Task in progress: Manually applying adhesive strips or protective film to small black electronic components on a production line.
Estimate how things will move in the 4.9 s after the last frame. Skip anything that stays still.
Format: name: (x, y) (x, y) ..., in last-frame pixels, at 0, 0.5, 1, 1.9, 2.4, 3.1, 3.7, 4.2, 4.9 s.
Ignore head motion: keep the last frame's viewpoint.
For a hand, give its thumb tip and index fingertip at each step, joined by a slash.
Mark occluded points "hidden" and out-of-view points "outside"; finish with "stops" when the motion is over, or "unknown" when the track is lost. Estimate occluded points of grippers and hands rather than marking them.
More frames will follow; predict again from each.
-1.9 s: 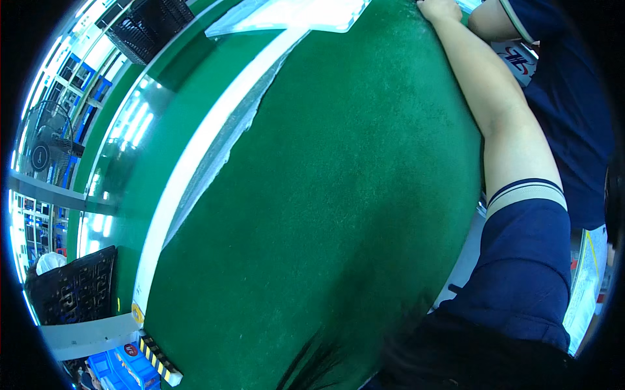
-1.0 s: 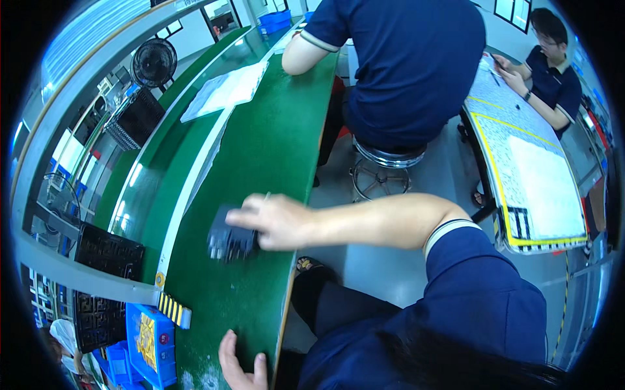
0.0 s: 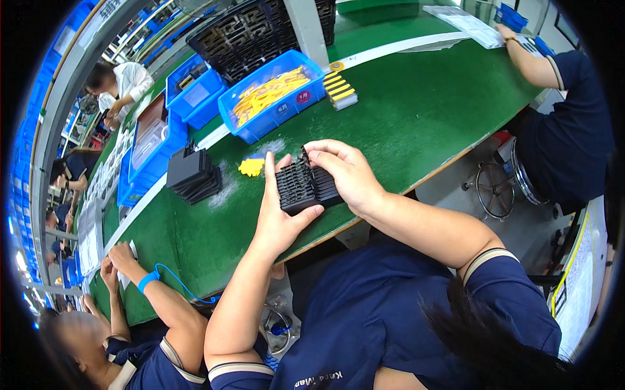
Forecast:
stack of black L-shaped components: (307, 185) (289, 196) (295, 194) (289, 193) stops
sheet of black and yellow adhesive strips: (339, 89) (339, 89) (341, 89) (274, 102) (289, 88) (285, 96) (281, 101) (282, 102) (299, 70)
bunch of yellow backing scraps: (251, 167) (251, 167) (251, 167) (256, 165) (258, 164) (257, 165) (256, 171) (256, 174) (217, 69)
left hand: (320, 209)/(265, 151) (279, 182)/(284, 171) (301, 180)/(284, 187) (262, 136)/(254, 121) (246, 161)/(244, 151) (249, 169)/(249, 152) (249, 177)/(241, 169) (252, 182)/(244, 173) (222, 79)/(217, 74)
right hand: (313, 152)/(303, 149) (331, 148)/(318, 146) (342, 87)/(357, 81) (264, 121)/(277, 122) (272, 103)/(278, 99) (271, 111)/(274, 103) (270, 114)/(267, 103) (269, 115)/(266, 105) (283, 78)/(282, 72)

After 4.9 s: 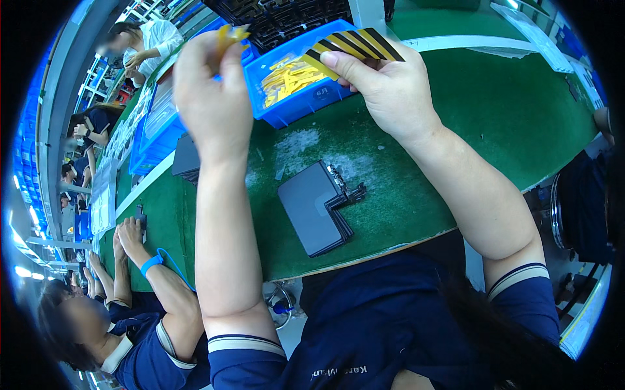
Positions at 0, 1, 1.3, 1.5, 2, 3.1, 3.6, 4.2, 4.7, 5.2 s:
sheet of black and yellow adhesive strips: (352, 50) (338, 60) (334, 64) (338, 58) (334, 72) (329, 100) (332, 101) (336, 98) (336, 101) (335, 105)
tall stack of black components: (186, 159) (186, 159) (186, 159) (186, 159) (180, 160) (157, 170) (158, 177) (156, 175) (161, 176) (161, 176)
left hand: (242, 50)/(236, 42) (271, 170)/(271, 155) (272, 131)/(271, 128) (257, 87)/(258, 72) (228, 161)/(226, 128) (189, 167)/(182, 154) (163, 200)/(155, 180) (172, 191)/(157, 173) (198, 180)/(177, 164) (214, 144)/(203, 128)
right hand: (327, 57)/(327, 49) (319, 68)/(319, 63) (315, 72)/(314, 65) (319, 66)/(318, 60) (313, 81)/(314, 68) (311, 101)/(315, 89) (317, 105)/(316, 93) (317, 103)/(319, 91) (319, 104)/(319, 92) (327, 108)/(317, 94)

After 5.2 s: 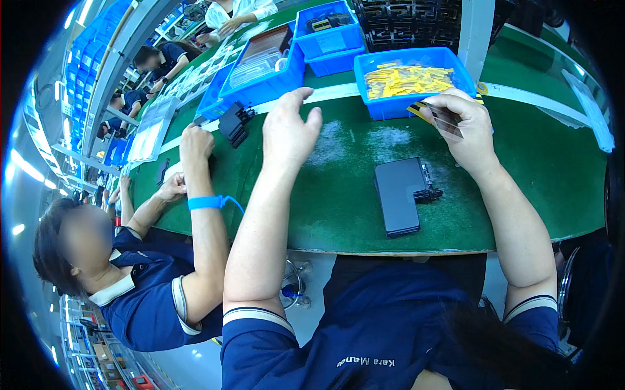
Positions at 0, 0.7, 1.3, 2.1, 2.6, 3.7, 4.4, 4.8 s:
sheet of black and yellow adhesive strips: (437, 118) (449, 99) (457, 110) (444, 128) (440, 133) (441, 141) (446, 123) (448, 131)
black L-shaped component: hidden (414, 189) (421, 152) (422, 154) (422, 159) (417, 138) (414, 130) (400, 122)
left hand: (315, 111)/(308, 93) (413, 228)/(418, 150) (416, 131)/(417, 121) (417, 134)/(420, 122) (417, 143)/(417, 127) (406, 128)/(405, 100) (401, 119)/(395, 93) (387, 116)/(382, 97)
right hand: (430, 117)/(427, 103) (431, 103)/(428, 90) (431, 114)/(433, 99) (423, 127)/(427, 110) (419, 133)/(429, 115) (429, 138)/(434, 123) (428, 117)/(435, 103) (420, 135)/(433, 123)

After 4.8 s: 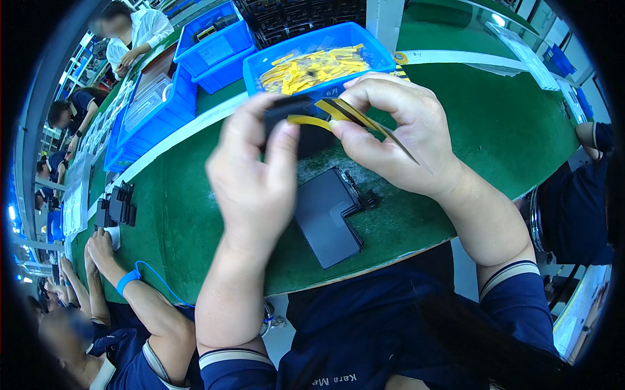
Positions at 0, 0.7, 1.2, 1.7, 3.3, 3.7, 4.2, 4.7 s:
sheet of black and yellow adhesive strips: (369, 125) (347, 109) (359, 81) (352, 88) (346, 115) (324, 147) (341, 128) (370, 112)
black L-shaped component: (301, 132) (197, 166) stops
black L-shaped component: hidden hidden hidden (336, 211) (342, 174) (320, 165) (321, 155) (319, 146)
yellow backing strip: (310, 121) (316, 144) (298, 144) (271, 161) stops
left hand: (286, 126)/(274, 103) (297, 136)/(297, 101) (285, 136)/(286, 118) (348, 252)/(339, 155) (325, 148)/(318, 122) (301, 132)/(298, 105) (299, 129)/(293, 100) (295, 129)/(286, 96)
right hand: (332, 141)/(347, 120) (332, 137)/(323, 122) (342, 91)/(334, 71) (337, 102)/(331, 87) (336, 126)/(337, 113) (351, 114)/(341, 100) (344, 125)/(341, 118) (357, 105)/(355, 94)

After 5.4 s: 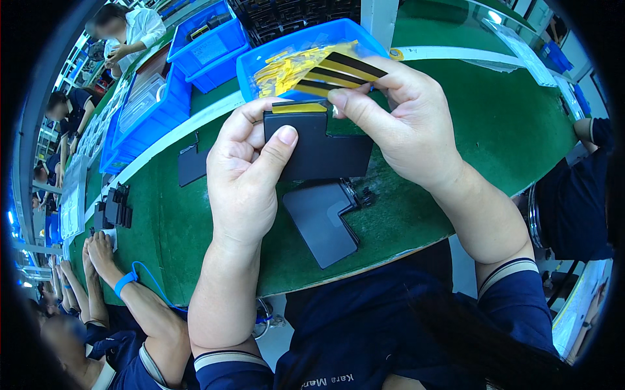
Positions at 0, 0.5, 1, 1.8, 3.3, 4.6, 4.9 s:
sheet of black and yellow adhesive strips: (340, 75) (340, 71) (345, 122) (327, 110) (337, 92) (329, 116) (340, 121)
black L-shaped component: (316, 146) (314, 146) (270, 127) (202, 162) stops
black L-shaped component: hidden hidden hidden hidden (334, 208) (329, 173) (324, 168)
yellow backing strip: (299, 108) (298, 107) (298, 128) (300, 141) (265, 162) hidden hidden
left hand: (289, 127)/(282, 95) (291, 128)/(283, 97) (251, 113)/(239, 93) (293, 136)/(289, 103) (346, 255)/(340, 156) (314, 144)/(314, 124) (306, 142)/(305, 116)
right hand: (336, 99)/(328, 76) (336, 100)/(327, 74) (329, 131)/(343, 122) (321, 141)/(314, 126) (328, 106)/(320, 91) (328, 122)/(324, 106) (329, 129)/(333, 113)

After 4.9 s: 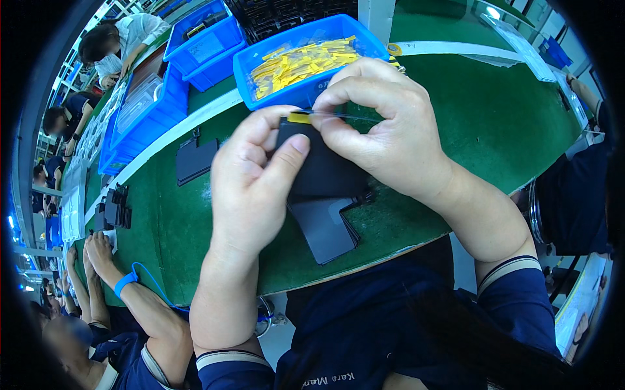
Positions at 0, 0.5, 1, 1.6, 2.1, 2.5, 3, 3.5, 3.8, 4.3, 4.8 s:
sheet of black and yellow adhesive strips: (337, 116) (336, 70) (313, 117) (332, 87) (325, 88) (325, 88) (327, 84) (331, 91) (331, 98) (327, 99) (319, 101)
black L-shaped component: (321, 164) (320, 157) (314, 150) (314, 146) (313, 147) (312, 147) (314, 149) (312, 150) (310, 148) (206, 140) (183, 161)
yellow backing strip: hidden (308, 117) (302, 112) (294, 106) (292, 106) (291, 106) (292, 107) (299, 110) (295, 107) (293, 120) (291, 129)
left hand: (303, 137)/(302, 111) (294, 131)/(296, 107) (294, 134)/(282, 96) (282, 126)/(276, 94) unknown
right hand: (326, 123)/(330, 108) (352, 88)/(351, 78) (334, 128)/(333, 118) (342, 100)/(338, 88) (338, 101)/(336, 84) (337, 103)/(332, 89) (337, 104)/(331, 88) (337, 108)/(337, 88) (333, 109)/(343, 100) (330, 119)/(344, 110) (317, 126)/(325, 121)

